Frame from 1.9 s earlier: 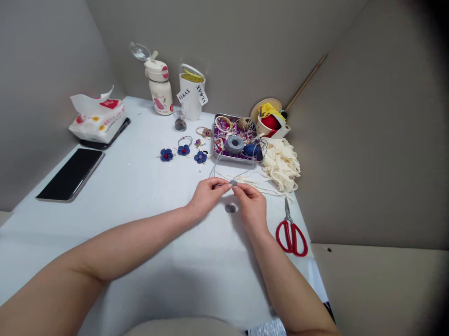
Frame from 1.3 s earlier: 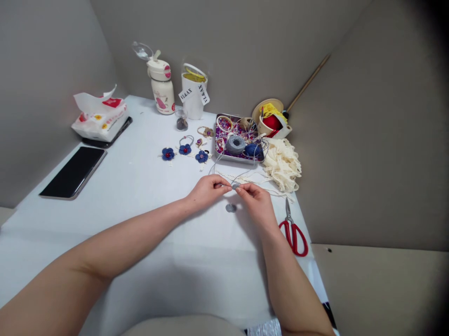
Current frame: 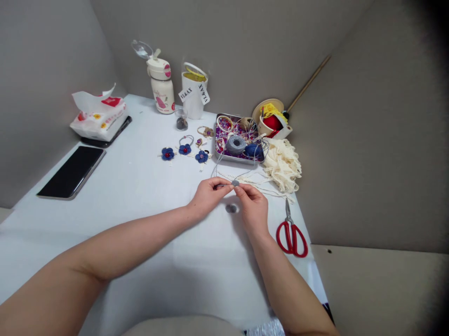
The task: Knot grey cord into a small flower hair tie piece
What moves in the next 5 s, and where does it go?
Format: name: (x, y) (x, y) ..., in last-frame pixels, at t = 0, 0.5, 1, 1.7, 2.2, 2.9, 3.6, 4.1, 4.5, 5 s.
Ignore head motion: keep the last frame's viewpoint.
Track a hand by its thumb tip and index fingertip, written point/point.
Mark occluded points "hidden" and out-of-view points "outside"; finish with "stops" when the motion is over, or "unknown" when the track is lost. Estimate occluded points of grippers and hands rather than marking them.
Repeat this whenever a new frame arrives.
grey cord flower piece with trailing cord: (235, 183) (237, 185) (235, 190) (235, 183) (235, 185) (234, 192) (232, 178) (235, 183) (239, 185) (236, 188)
left hand: (235, 187)/(232, 188) (232, 188)/(231, 189) (231, 191)/(231, 192) (234, 186)/(232, 187) (233, 190)/(231, 190) (228, 195)/(229, 196) (231, 182)/(229, 183) (235, 187)/(232, 188) (234, 189)/(232, 189) (233, 191)/(232, 191)
right hand: (237, 188)/(237, 187) (241, 187)/(240, 188) (239, 191)/(238, 194) (236, 188)/(236, 186) (239, 189)/(238, 191) (238, 195)/(237, 198) (241, 189)/(238, 187) (239, 188)/(237, 187) (243, 187)/(242, 189) (241, 191)/(240, 193)

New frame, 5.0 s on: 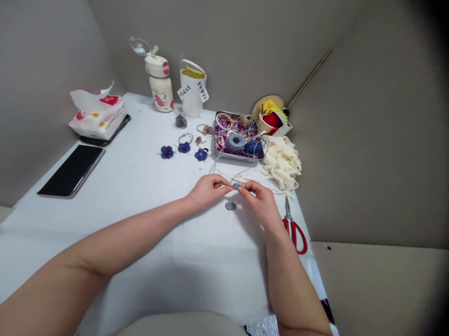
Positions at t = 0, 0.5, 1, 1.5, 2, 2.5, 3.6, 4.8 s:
right hand: (240, 188)/(240, 191) (239, 187)/(238, 184) (238, 185)/(237, 186) (240, 187)/(239, 191) (238, 193)/(238, 196) (236, 185)/(236, 182) (238, 188)/(237, 191) (235, 191)/(233, 195)

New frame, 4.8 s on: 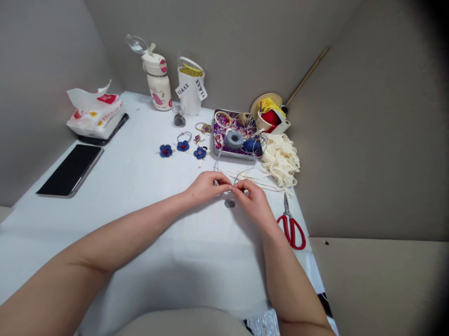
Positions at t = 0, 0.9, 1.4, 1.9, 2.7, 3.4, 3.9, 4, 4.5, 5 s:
grey cord flower piece with trailing cord: (232, 187) (226, 184) (223, 182) (222, 181) (221, 179) (221, 177) (223, 176) (224, 177) (227, 186) (228, 190)
red-handled scissors: (289, 223) (289, 223) (286, 222) (289, 233) (229, 216) (227, 201) (291, 225) (291, 225) (284, 218) (284, 218)
left hand: (232, 188)/(231, 189) (229, 182)/(228, 183) (226, 177)/(224, 178) (225, 177)/(224, 177) (225, 174)/(225, 174) (224, 173)/(224, 174) (225, 173)/(224, 174) (226, 174)/(225, 175) (231, 184)/(230, 185) (230, 189)/(231, 191)
right hand: (234, 188)/(232, 192) (241, 184)/(239, 180) (286, 228)/(294, 226) (286, 236)/(291, 235) (228, 212)/(223, 219) (226, 197)/(224, 208) (287, 229)/(295, 231) (288, 230)/(298, 232) (273, 203)/(271, 200) (254, 184)/(251, 186)

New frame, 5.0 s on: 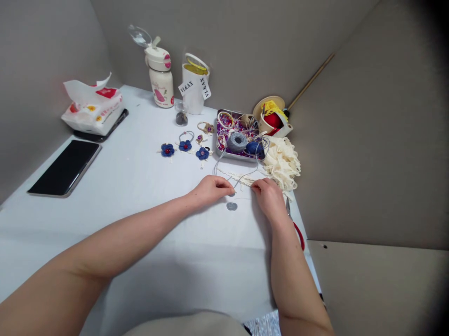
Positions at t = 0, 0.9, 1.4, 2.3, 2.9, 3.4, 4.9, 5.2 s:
grey cord flower piece with trailing cord: (232, 192) (232, 194) (230, 190) (230, 192) (229, 193) (229, 192) (222, 195) (222, 195)
right hand: (256, 187)/(253, 189) (259, 188)/(254, 187) (251, 188)/(248, 183) (237, 190)/(234, 191) (234, 191)/(233, 194) (234, 189)/(233, 193) (242, 191)/(237, 191) (242, 191)/(237, 191)

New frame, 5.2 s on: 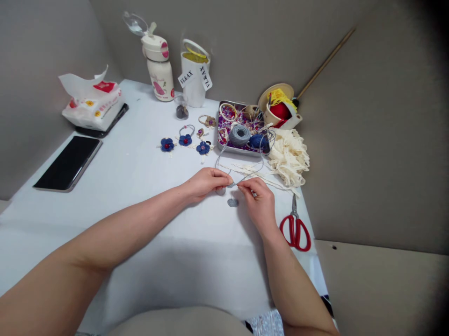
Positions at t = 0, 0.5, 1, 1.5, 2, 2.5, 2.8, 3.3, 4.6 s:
grey cord flower piece with trailing cord: (222, 191) (221, 191) (222, 191) (222, 191) (229, 189) stops
small grey cord petal piece: (233, 203) (233, 203) (233, 203) (233, 203) (233, 203) (233, 203) (233, 203) (233, 203) (236, 192)

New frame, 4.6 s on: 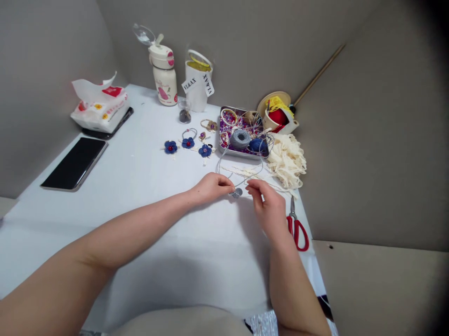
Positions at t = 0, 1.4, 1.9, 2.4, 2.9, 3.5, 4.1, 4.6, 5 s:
grey cord flower piece with trailing cord: (232, 191) (233, 192) (233, 194) (233, 195) (234, 196) (234, 197) (234, 201) (234, 195) (233, 192)
small grey cord petal piece: (238, 193) (238, 193) (238, 195) (239, 197) (239, 199) (239, 200) (239, 203) (239, 198) (238, 194)
right hand: (252, 190)/(247, 186) (248, 193)/(239, 190) (246, 193)/(239, 193) (244, 195)/(239, 194) (244, 196)/(240, 187) (242, 195)/(241, 190) (258, 188)/(254, 183) (254, 184)/(252, 179) (237, 195)/(233, 192)

